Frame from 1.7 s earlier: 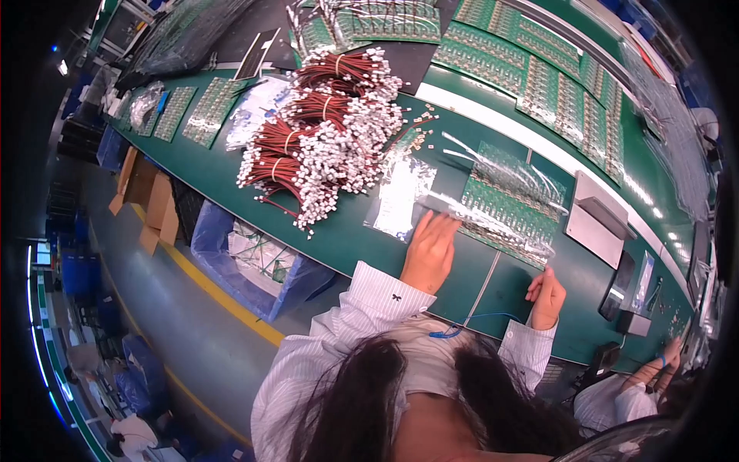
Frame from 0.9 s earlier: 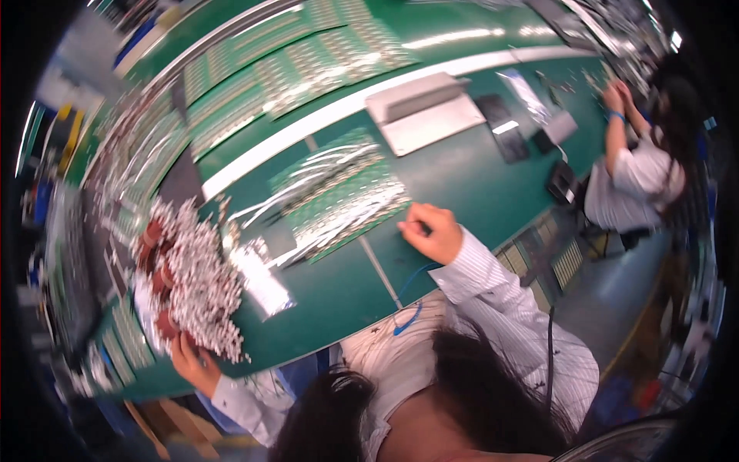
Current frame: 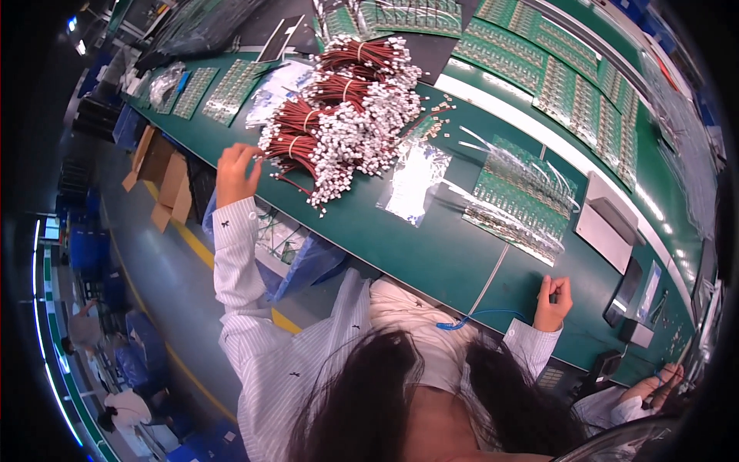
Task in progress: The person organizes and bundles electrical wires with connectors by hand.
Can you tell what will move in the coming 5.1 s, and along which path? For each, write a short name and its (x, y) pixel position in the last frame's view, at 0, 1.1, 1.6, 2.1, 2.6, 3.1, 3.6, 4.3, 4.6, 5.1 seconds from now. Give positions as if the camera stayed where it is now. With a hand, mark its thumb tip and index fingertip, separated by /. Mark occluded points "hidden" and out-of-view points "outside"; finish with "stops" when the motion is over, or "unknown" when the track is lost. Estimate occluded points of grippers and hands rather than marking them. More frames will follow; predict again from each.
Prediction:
banded bundle of red and black wires with white connectors: (360, 52) (360, 52) (371, 45) outside (509, 186) (504, 191) (502, 214) (508, 220) (507, 213) (504, 207)
left hand: (257, 164)/(258, 152) (345, 39)/(376, 21) (369, 60)/(369, 34) outside (525, 160)/(524, 172) (524, 196)/(521, 198) (516, 174)/(525, 204) (515, 240)/(542, 214) (515, 230)/(534, 213) (516, 217)/(525, 208)
right hand: (548, 276)/(551, 292) (541, 275)/(546, 290) (537, 277)/(542, 291) (537, 275)/(542, 289) (546, 293)/(554, 291) (479, 248)/(490, 235) (535, 251)/(529, 255) (566, 208)/(552, 204) (569, 211)/(553, 202) (589, 249)/(577, 239)

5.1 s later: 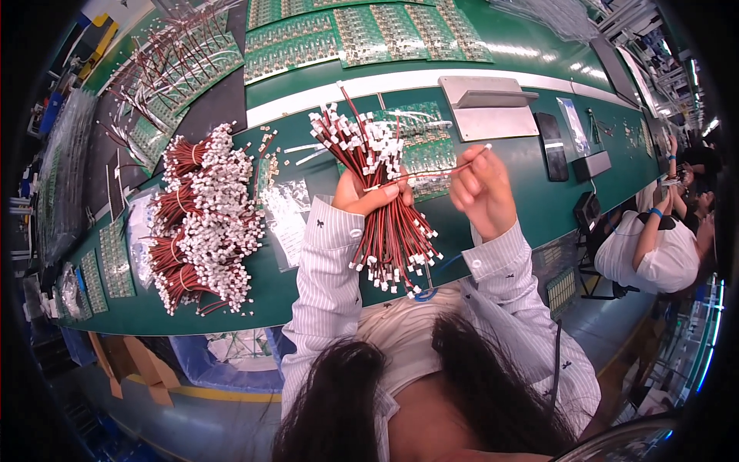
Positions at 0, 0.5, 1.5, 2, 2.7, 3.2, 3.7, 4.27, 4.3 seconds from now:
banded bundle of red and black wires with white connectors: (379, 187) (365, 188) (344, 188) (344, 181) (338, 180) (322, 175) (317, 174) (254, 182) (254, 182)
single red and black connector wire: (427, 174) (412, 187) (477, 71) (386, 103) (410, 138) (395, 156) (380, 167) (392, 141) (387, 144)
left hand: (395, 189)/(399, 170) (381, 187)/(385, 178) (362, 181)/(365, 170) (364, 161)/(357, 148) (356, 160)/(349, 149) (333, 155)/(319, 137) (328, 154)/(318, 140) (252, 163)/(250, 147) (251, 164)/(249, 148)
right hand: (487, 158)/(468, 159) (456, 201)/(434, 188) (472, 122)/(461, 111) (384, 154)/(381, 148) (452, 108)/(445, 103) (447, 152)/(445, 144) (423, 160)/(422, 151) (359, 153)/(358, 150) (355, 156)/(354, 153)

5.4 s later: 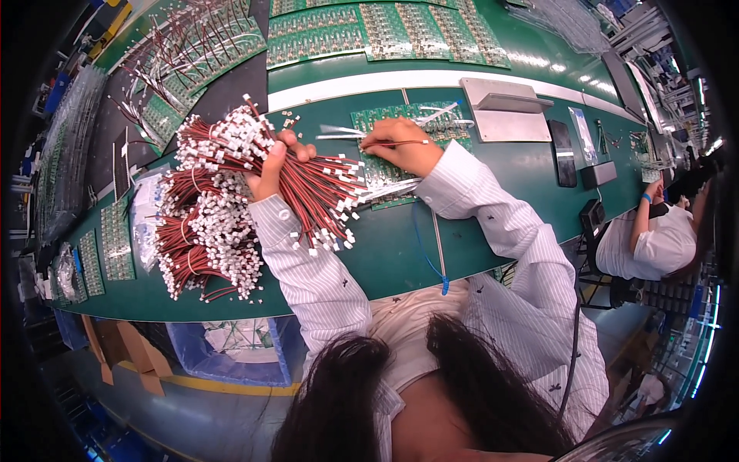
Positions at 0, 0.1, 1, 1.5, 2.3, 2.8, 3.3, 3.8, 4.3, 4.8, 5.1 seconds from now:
banded bundle of red and black wires with white connectors: (279, 164) (290, 163) (345, 181) (356, 180) (330, 171) (331, 166) (326, 161) (292, 160) (272, 163) stops
single red and black connector wire: hidden hidden hidden (367, 165) (383, 216) (395, 178) (380, 166) (448, 110) (390, 108) (381, 112) (383, 108)
left hand: (281, 146)/(270, 127) (292, 139)/(285, 127) (370, 171)/(362, 149) (350, 161)/(375, 147) (305, 142)/(333, 139) (320, 140)/(338, 149) (320, 136)/(329, 140) (264, 142)/(294, 141) (232, 151)/(269, 154) (253, 144)/(267, 138) (253, 144)/(270, 139)
right hand: (372, 154)/(364, 145) (391, 156)/(373, 140) (376, 151)/(371, 133) (381, 148)/(376, 128) (423, 264)/(415, 257) (438, 180)/(437, 170) (426, 173)/(424, 166) (437, 138)/(438, 134) (384, 143)/(385, 138) stops

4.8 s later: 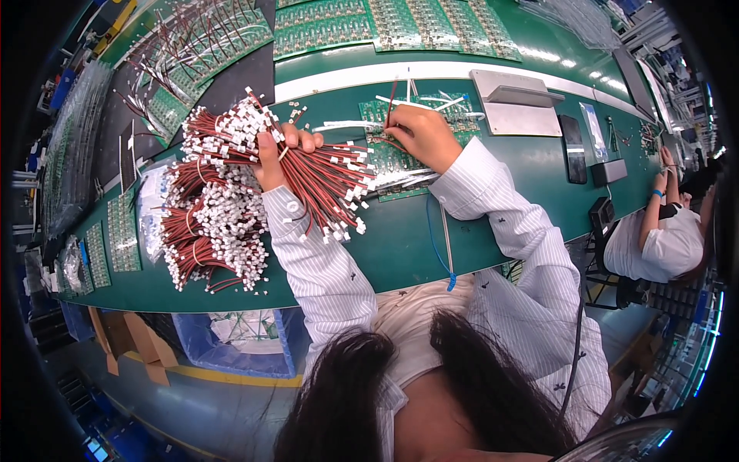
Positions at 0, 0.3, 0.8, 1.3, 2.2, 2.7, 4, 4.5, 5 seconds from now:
banded bundle of red and black wires with white connectors: (282, 154) (281, 153) (283, 154) (284, 153) (287, 151) (285, 152) (287, 153) (298, 152) (317, 155)
single red and black connector wire: (390, 104) (392, 100) (407, 108) (409, 114) stops
left hand: (260, 135)/(274, 130) (260, 135)/(277, 131) (261, 135)/(281, 131) (262, 135)/(278, 126) (263, 133)/(282, 127) (262, 134)/(278, 126) (255, 132)/(292, 141) (269, 127)/(302, 140) (303, 127)/(315, 122)
right hand: (390, 131)/(393, 127) (389, 135)/(392, 129) (387, 135)/(391, 130) (386, 135)/(394, 133) (392, 130)/(392, 125) (391, 132)/(391, 128) (392, 135)/(389, 129) (403, 117)/(401, 117) (413, 120)/(411, 120)

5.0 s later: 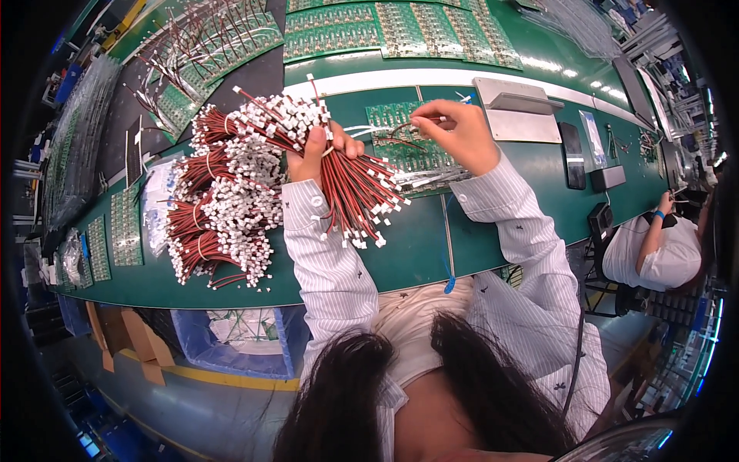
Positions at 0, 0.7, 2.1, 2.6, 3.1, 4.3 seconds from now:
banded bundle of red and black wires with white connectors: (326, 154) (365, 168) (352, 157) (343, 154) (328, 152) (342, 156)
single red and black connector wire: hidden (377, 161) (407, 208) (425, 152) (436, 116) (430, 129)
left hand: (313, 127)/(325, 122) (363, 157)/(385, 142) (342, 131)/(359, 137) (333, 131)/(347, 136) (307, 130)/(332, 148) (314, 140)/(351, 149)
right hand: (418, 124)/(416, 124) (386, 146)/(391, 137) (442, 233)/(436, 225) (469, 213)/(469, 205) (421, 139)/(422, 133) (414, 146)/(412, 137)

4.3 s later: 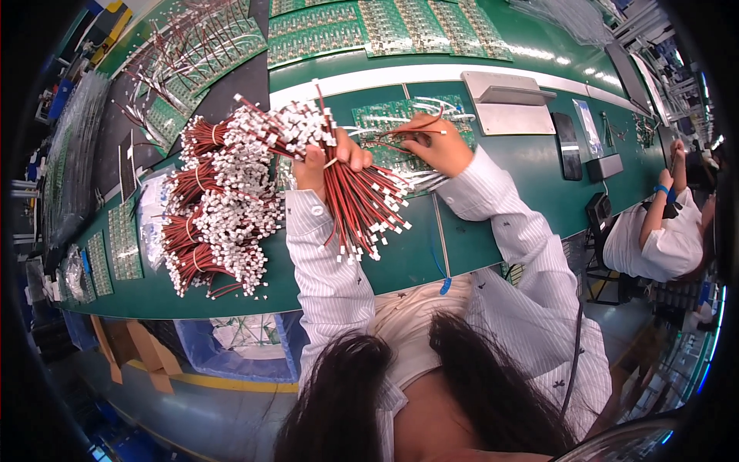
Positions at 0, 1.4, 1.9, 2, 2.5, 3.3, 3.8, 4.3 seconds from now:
banded bundle of red and black wires with white connectors: (328, 162) (369, 162) (351, 157) (346, 159) (283, 157) (300, 155) stops
single red and black connector wire: hidden (384, 121) (409, 176) (409, 173) (473, 133) (428, 103) (420, 106) (434, 104)
left hand: (297, 147)/(337, 154) (355, 138)/(378, 136) (327, 128)/(358, 137) (320, 132)/(354, 140) (243, 147)/(286, 147) (261, 140)/(305, 143) unknown
right hand: (404, 144)/(402, 135) (433, 84)/(430, 68) (435, 227)/(433, 217) (442, 210)/(438, 203) (481, 190)/(481, 179) (412, 133)/(416, 130) (410, 135)/(415, 127) (411, 124)/(414, 122)

